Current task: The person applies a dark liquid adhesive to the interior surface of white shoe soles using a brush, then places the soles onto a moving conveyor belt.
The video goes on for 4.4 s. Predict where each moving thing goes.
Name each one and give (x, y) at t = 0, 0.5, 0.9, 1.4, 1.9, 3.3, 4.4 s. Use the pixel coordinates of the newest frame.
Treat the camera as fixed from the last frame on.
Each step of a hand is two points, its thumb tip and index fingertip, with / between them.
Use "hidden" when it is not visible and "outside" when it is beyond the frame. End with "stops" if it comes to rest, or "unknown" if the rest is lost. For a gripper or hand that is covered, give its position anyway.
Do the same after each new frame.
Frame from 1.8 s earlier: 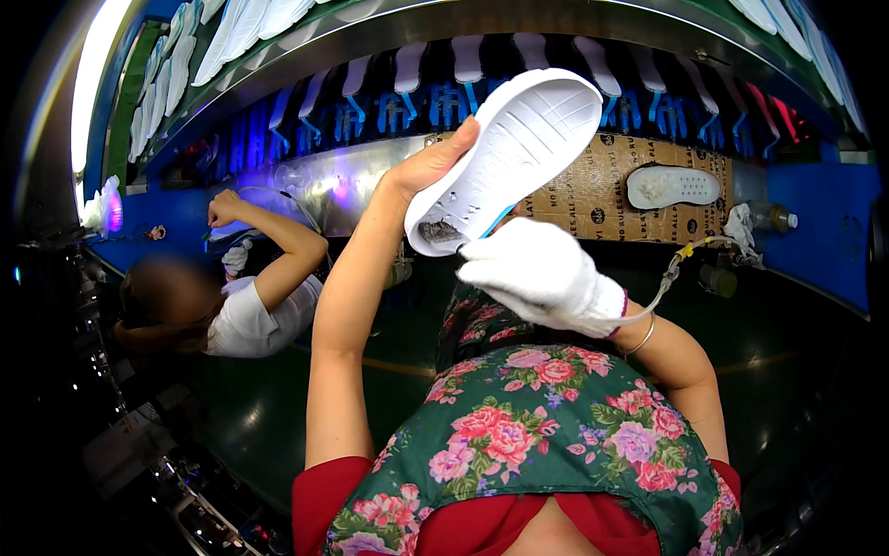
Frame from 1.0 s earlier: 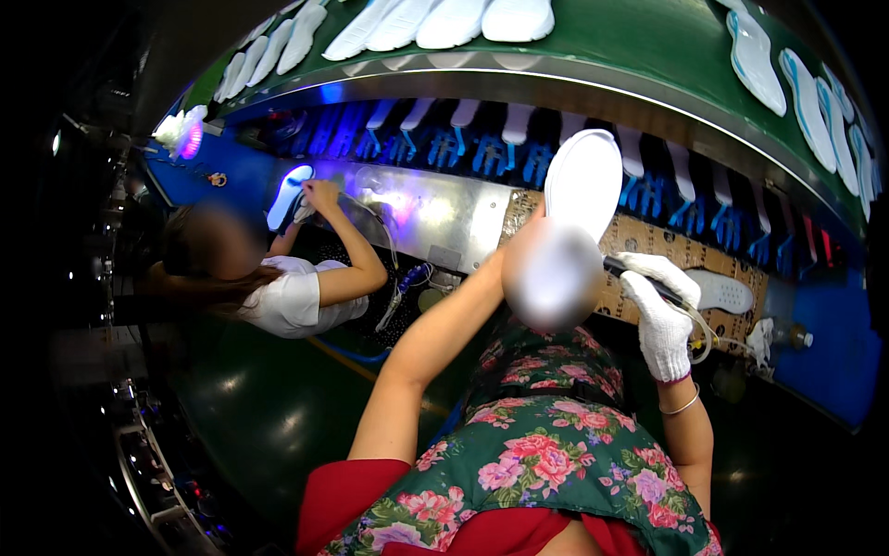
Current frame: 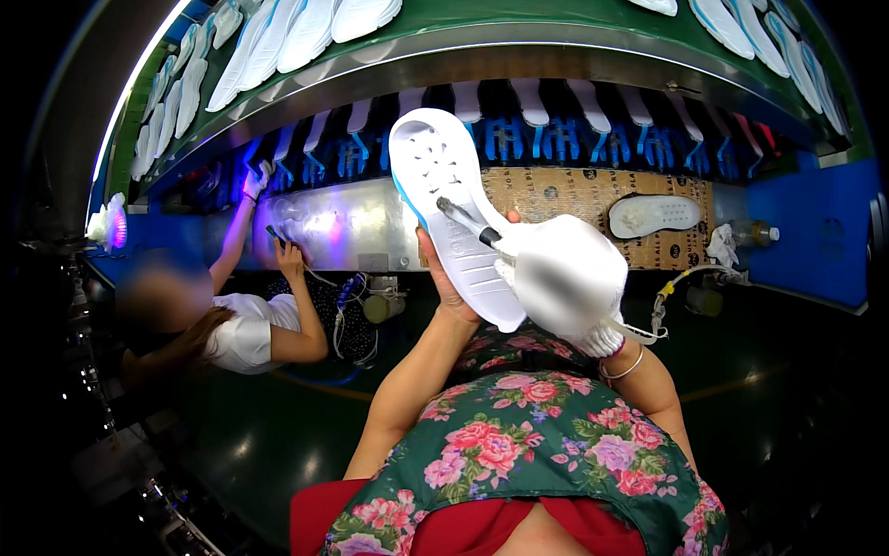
white shoe sole with blue trim: (456, 215) (478, 203) (457, 191) (442, 182) (418, 181) (505, 163) (478, 179)
black glue brush with feed tube: (489, 236) (464, 211) (457, 218) (482, 207) (456, 261) (469, 298) (599, 238)
left hand: (409, 234)/(475, 193) (448, 235)/(513, 209) (434, 219)/(496, 192) (391, 205)/(466, 162) (375, 198)/(472, 164) (398, 157)/(507, 162) (406, 243)/(510, 176)
right hand: (508, 288)/(506, 237) (485, 247)/(474, 222) (481, 244)/(480, 217) (499, 245)/(495, 221) (474, 295)/(463, 277) (496, 324)/(484, 309) (611, 251)/(608, 232)

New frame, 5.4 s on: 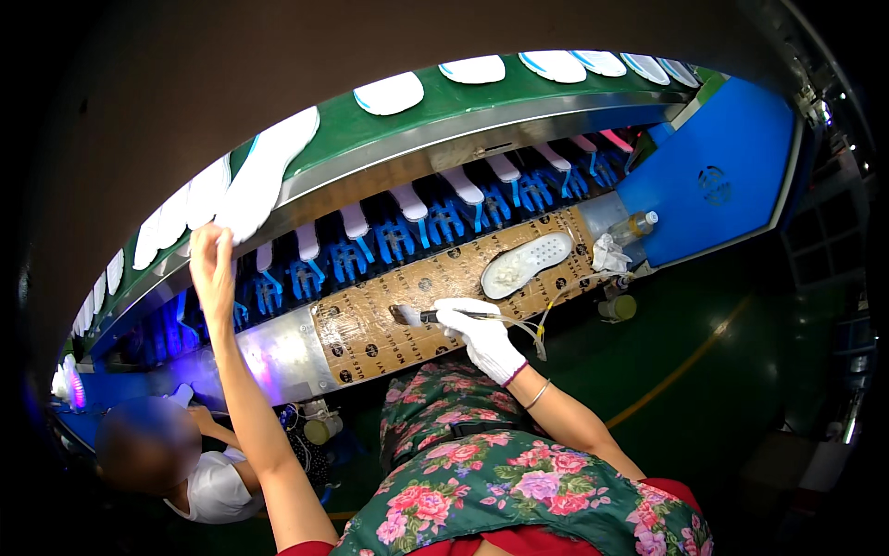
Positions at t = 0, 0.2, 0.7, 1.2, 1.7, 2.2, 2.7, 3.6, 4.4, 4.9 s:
white shoe sole with blue trim: (264, 174) (228, 275) (380, 393) (357, 358) (354, 356) (328, 340) (281, 342) (280, 333) (350, 348) (336, 339)
black glue brush with feed tube: (433, 317) (445, 301) (353, 348) (349, 308) (344, 310) (331, 370) (320, 373) (323, 424) (330, 417) (355, 378)
left hand: (226, 235)/(224, 239) (167, 325)/(160, 320) (324, 357)/(369, 339) (315, 355)/(394, 334) (312, 356)/(379, 322) (294, 352)/(339, 315) (253, 356)/(326, 331) (239, 342)/(308, 314) (329, 314)/(361, 321) (303, 303)/(357, 296)
right hand: (445, 316)/(440, 305) (462, 301)/(455, 290) (375, 359)/(367, 339) (376, 333)/(366, 313) (368, 335)/(354, 315) (355, 387)/(341, 382) (351, 396)/(330, 390) (350, 437)/(334, 430) (355, 431)/(340, 428) (378, 386)/(367, 371)

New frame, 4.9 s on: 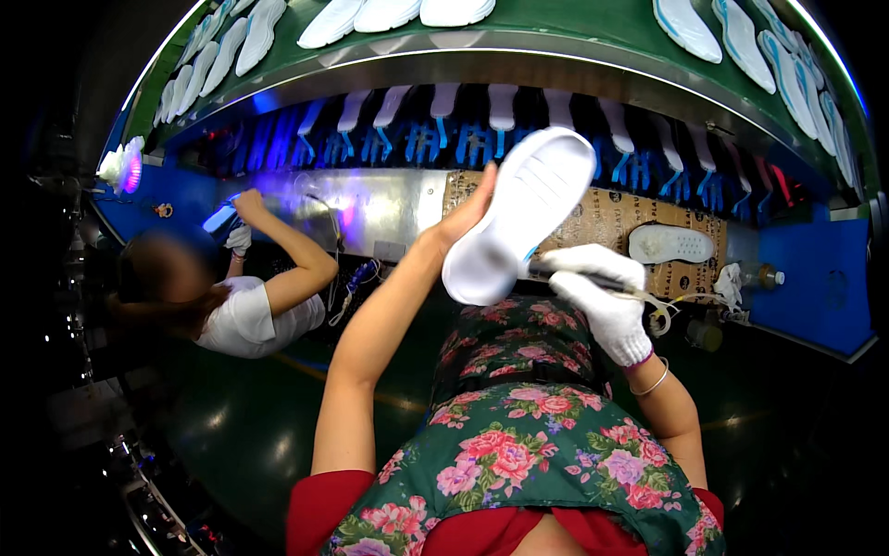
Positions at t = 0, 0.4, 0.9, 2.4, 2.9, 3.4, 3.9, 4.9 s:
white shoe sole with blue trim: (520, 215) (521, 246) (520, 230) (491, 181) (471, 172) (489, 159) (516, 168) (527, 170)
black glue brush with feed tube: (536, 264) (544, 254) (555, 258) (527, 211) (497, 261) (503, 264) (496, 280) (488, 279)
left hand: (492, 163)/(541, 186) (506, 242)/(531, 237) (469, 236)/(540, 214) (451, 191)/(527, 174) (430, 181)/(515, 160) (429, 177)/(533, 176) (428, 177)/(533, 218) (427, 155)/(540, 177)
right hand: (556, 284)/(554, 263) (556, 274)/(555, 258) (568, 289)/(573, 265) (537, 251)/(536, 231) (512, 289)/(511, 269) (510, 294)/(506, 277) (517, 304)/(516, 287) (505, 307)/(505, 283)

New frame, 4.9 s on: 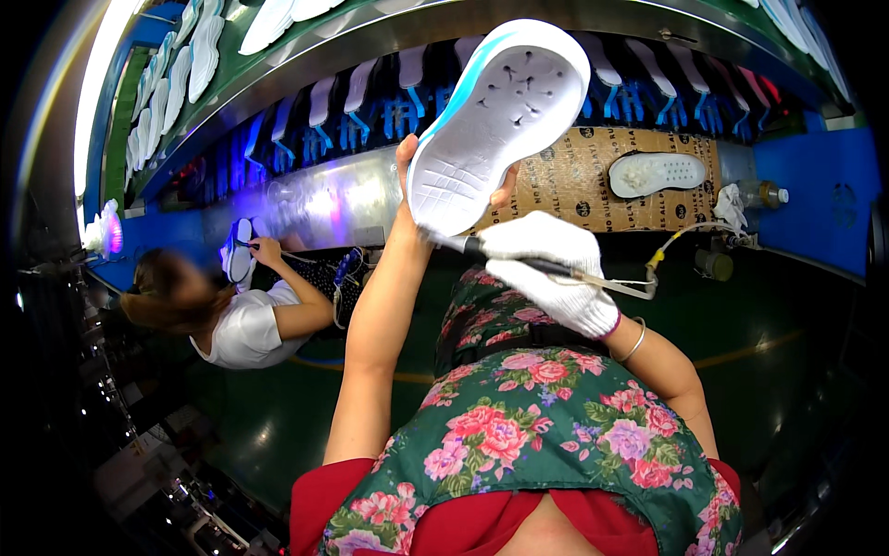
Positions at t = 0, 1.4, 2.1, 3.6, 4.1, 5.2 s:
white shoe sole with blue trim: (317, 6) (317, 6) (352, 192) (450, 205) (401, 183) (392, 158)
black glue brush with feed tube: (474, 245) (599, 215) (586, 186) (448, 165) (411, 248) (421, 248)
left hand: (389, 136)/(509, 132) outside (248, 166)/(250, 140) (394, 194)/(471, 166) (354, 186)/(444, 162) (346, 146)/(439, 138)
right hand: (497, 270)/(491, 246) (611, 220)/(611, 209) (610, 195)/(599, 174) (472, 196)/(461, 178) (443, 276)/(423, 259) (441, 277)/(425, 265)

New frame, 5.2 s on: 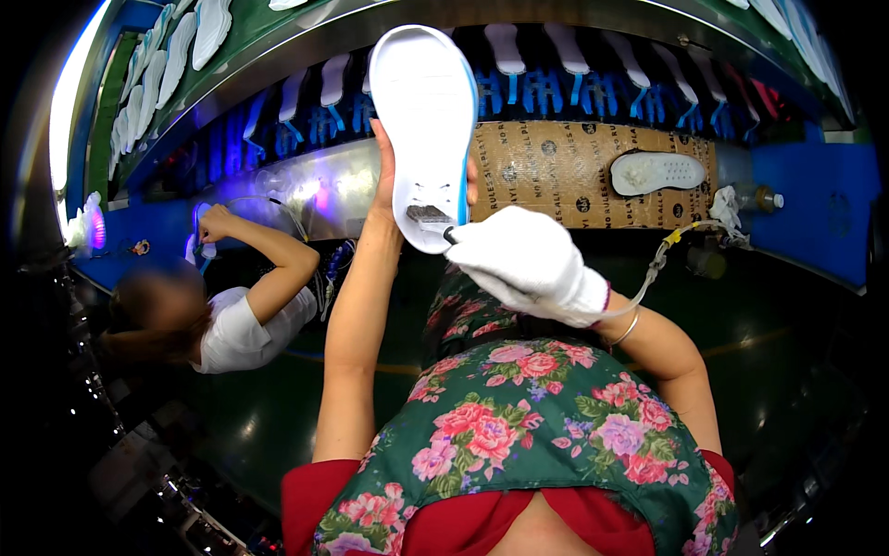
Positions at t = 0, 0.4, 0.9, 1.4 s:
white shoe sole with blue trim: (425, 139) (478, 157) (496, 181) (485, 169)
black glue brush with feed tube: (453, 235) (458, 240) (468, 236) (522, 167)
left hand: (365, 125)/(466, 123) (436, 116)/(491, 130) (500, 131)/(510, 156) (475, 166)/(499, 157)
right hand: (471, 265)/(459, 252) (478, 272)/(467, 259) (489, 262)/(479, 249) (540, 185)/(538, 162)

